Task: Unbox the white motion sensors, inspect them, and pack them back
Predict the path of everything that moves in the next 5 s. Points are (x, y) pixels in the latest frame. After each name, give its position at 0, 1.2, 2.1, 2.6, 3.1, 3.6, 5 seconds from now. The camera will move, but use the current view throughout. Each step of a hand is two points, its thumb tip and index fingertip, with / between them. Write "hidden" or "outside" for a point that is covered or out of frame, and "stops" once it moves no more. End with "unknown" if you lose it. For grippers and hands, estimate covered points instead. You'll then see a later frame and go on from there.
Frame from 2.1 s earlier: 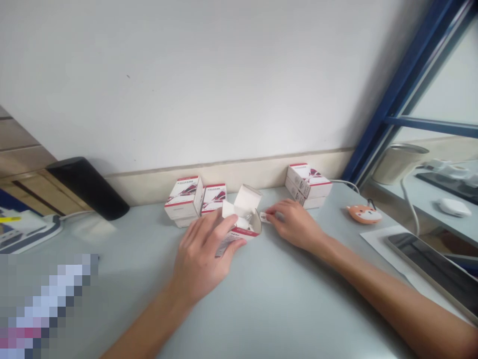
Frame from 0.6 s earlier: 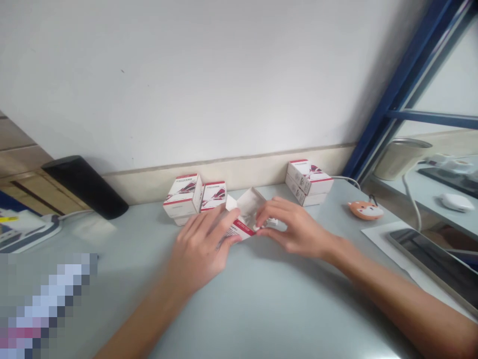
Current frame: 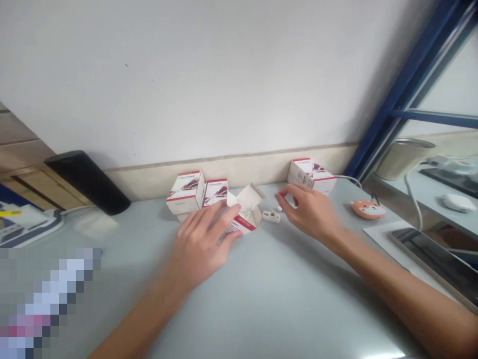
white and red detector box: (240, 218) (248, 212) (262, 190) (254, 192) stops
white motion sensor: hidden (269, 191) (312, 162) (259, 218) (248, 222) (240, 218) (226, 219)
clear plastic bag: hidden (275, 186) (319, 160) (266, 206) (277, 166) (255, 183) hidden
left hand: (233, 227)/(237, 211) (243, 212)/(247, 187) (262, 193)/(275, 182) (252, 222)/(263, 221) (238, 214)/(257, 214) (231, 213)/(247, 209) (218, 206)/(236, 219)
right hand: (279, 197)/(281, 202) (292, 183)/(290, 187) (349, 146)/(342, 153) (278, 191)/(282, 201) (272, 159)/(273, 154) (263, 190)/(255, 189) (336, 153)/(314, 159)

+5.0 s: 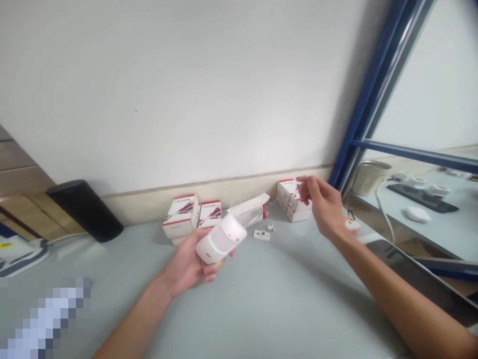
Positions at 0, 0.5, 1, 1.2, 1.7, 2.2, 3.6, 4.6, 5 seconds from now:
white motion sensor: (221, 240) (219, 234) (242, 255) (239, 258) (240, 263) (236, 264) stops
left hand: (213, 229)/(229, 240) (210, 229)/(226, 223) (233, 246)/(249, 255) (228, 249)/(242, 256) (229, 254)/(245, 252) (227, 253)/(242, 258) stops
right hand: (309, 179)/(294, 184) (262, 218)/(254, 206) (304, 180)/(291, 188) (309, 178)/(295, 191) (296, 192)/(285, 207) (257, 242)/(260, 262) (307, 182)/(310, 205) (269, 221)/(262, 239) (256, 244)/(271, 259)

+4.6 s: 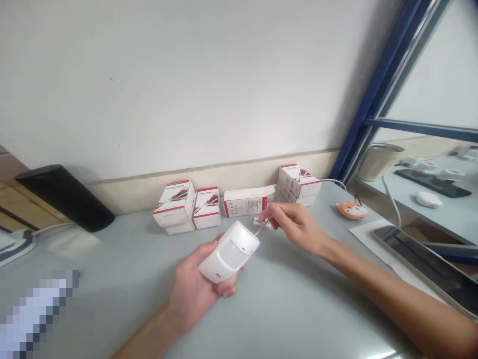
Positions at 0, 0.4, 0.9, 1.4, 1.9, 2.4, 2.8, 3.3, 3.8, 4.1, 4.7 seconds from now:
white motion sensor: (229, 252) (232, 255) (232, 257) (235, 257) (233, 255) (230, 253) (230, 253) (229, 253) (225, 247) (224, 248) (220, 243)
clear plastic bag: hidden hidden hidden hidden hidden hidden hidden hidden (251, 184) (252, 173) (280, 167)
left hand: (218, 243)/(235, 246) (220, 244)/(239, 245) (221, 242)/(239, 245) (224, 247)/(241, 248) (223, 245)/(239, 245) (220, 243)/(239, 245) (218, 247)/(237, 244) (217, 248)/(234, 243) (215, 239)/(229, 240) (213, 240)/(229, 242) (208, 236)/(228, 242)
right hand: (270, 207)/(262, 227) (256, 232)/(273, 248) (255, 234)/(272, 249) (258, 233)/(268, 246) (265, 219)/(272, 236) (318, 165)/(315, 188) (314, 163)/(306, 176) (265, 216)/(255, 224) (257, 183)/(253, 184) (256, 170)/(254, 175) (286, 177)/(284, 181)

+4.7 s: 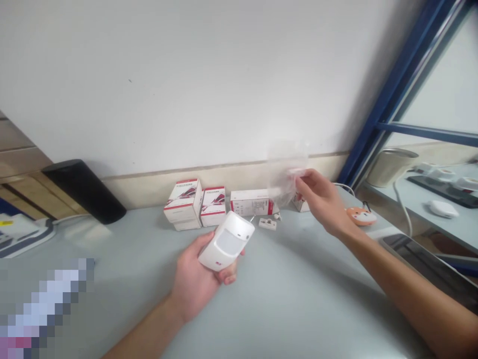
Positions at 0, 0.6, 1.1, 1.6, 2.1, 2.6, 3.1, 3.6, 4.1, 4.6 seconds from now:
white motion sensor: (226, 241) (229, 244) (235, 245) (237, 242) (249, 240) (243, 243) (246, 244) (249, 245) stops
clear plastic bag: (288, 170) (264, 193) (264, 201) (259, 198) (247, 199) (243, 212) (244, 206) (249, 211) (255, 229) (252, 239)
left hand: (216, 234)/(235, 241) (217, 236)/(238, 244) (224, 241)/(234, 219) (223, 237)/(234, 222) (239, 248)/(234, 218) (239, 243)/(227, 223) (243, 248)/(240, 232) (244, 251)/(242, 233) (247, 265)/(245, 239) (252, 266)/(249, 241)
right hand: (294, 179)/(291, 184) (268, 205)/(267, 210) (260, 217)/(252, 215) (258, 225)/(245, 229) (247, 240)/(247, 226) (253, 232)/(247, 222) (258, 224)/(253, 229) (263, 246)/(250, 237) (263, 259)/(254, 248) (261, 266)/(251, 254)

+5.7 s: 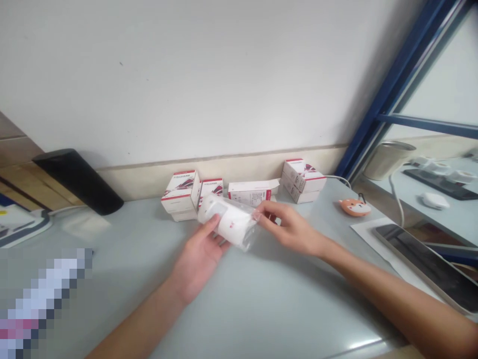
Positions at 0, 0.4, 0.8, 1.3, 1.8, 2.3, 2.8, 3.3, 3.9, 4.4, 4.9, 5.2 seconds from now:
white and red detector box: (250, 193) (250, 193) (250, 193) (250, 193) (250, 193) (250, 193) (250, 193) (255, 193) (243, 231) (248, 238) (248, 235) (246, 233)
white motion sensor: (228, 221) (221, 220) (237, 217) (237, 222) (232, 236) (236, 210) (242, 224) (316, 153) (263, 199) (247, 216) (248, 224) (247, 219)
clear plastic bag: (229, 221) (224, 220) (240, 217) (239, 221) (228, 240) (233, 209) (242, 220) (316, 150) (264, 196) (247, 214) (248, 222) (247, 217)
left hand: (219, 213)/(224, 203) (219, 215)/(222, 201) (238, 240)/(219, 200) (232, 233)/(230, 213) (221, 217)/(236, 224) (215, 211)/(215, 232) (237, 195)/(240, 195) (277, 192)/(271, 169) (241, 236)/(231, 200) (237, 232)/(226, 205) (235, 240)/(227, 213) (236, 240)/(243, 219)
right hand: (255, 216)/(258, 226) (248, 225)/(251, 218) (260, 211)/(268, 214) (262, 212)/(260, 213) (260, 219)/(253, 205) (264, 211)/(259, 200) (243, 256)/(233, 211) (298, 171)/(328, 131) (264, 235)/(265, 189) (259, 257)/(247, 216) (265, 229)/(258, 218) (264, 222)/(259, 207)

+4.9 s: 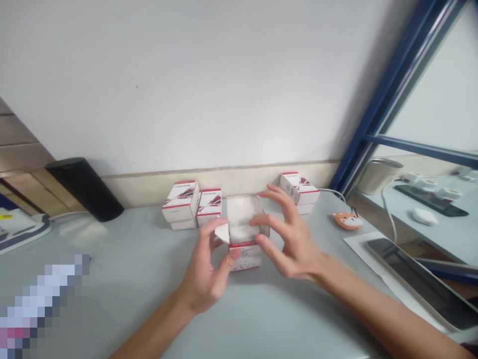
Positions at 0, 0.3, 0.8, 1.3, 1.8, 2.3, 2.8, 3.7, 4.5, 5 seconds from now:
white and red detector box: (244, 245) (243, 243) (243, 244) (243, 244) (244, 243) (252, 242) (244, 245) (251, 245) (249, 240) (245, 236)
white motion sensor: (244, 234) (243, 229) (240, 232) hidden hidden hidden (240, 236) (246, 244) (247, 244) (246, 236)
clear plastic bag: (244, 232) (243, 227) (240, 230) hidden hidden hidden (240, 234) (246, 242) (246, 241) (246, 234)
left hand: (231, 250)/(225, 224) (233, 250)/(240, 229) (233, 248)/(223, 213) (231, 248)/(243, 229) (232, 244)/(244, 229) (236, 257)/(255, 241) (233, 250)/(223, 233) (247, 262)/(239, 261) (247, 261)/(240, 257) (239, 253)/(236, 244)
right hand: (260, 240)/(254, 228) (259, 233)/(255, 218) (258, 234)/(254, 220) (256, 235)/(251, 206) (258, 231)/(248, 222) (269, 213)/(264, 209) (275, 221)/(266, 217) (262, 227)/(265, 229) (259, 236)/(261, 234) (260, 234)/(258, 217)

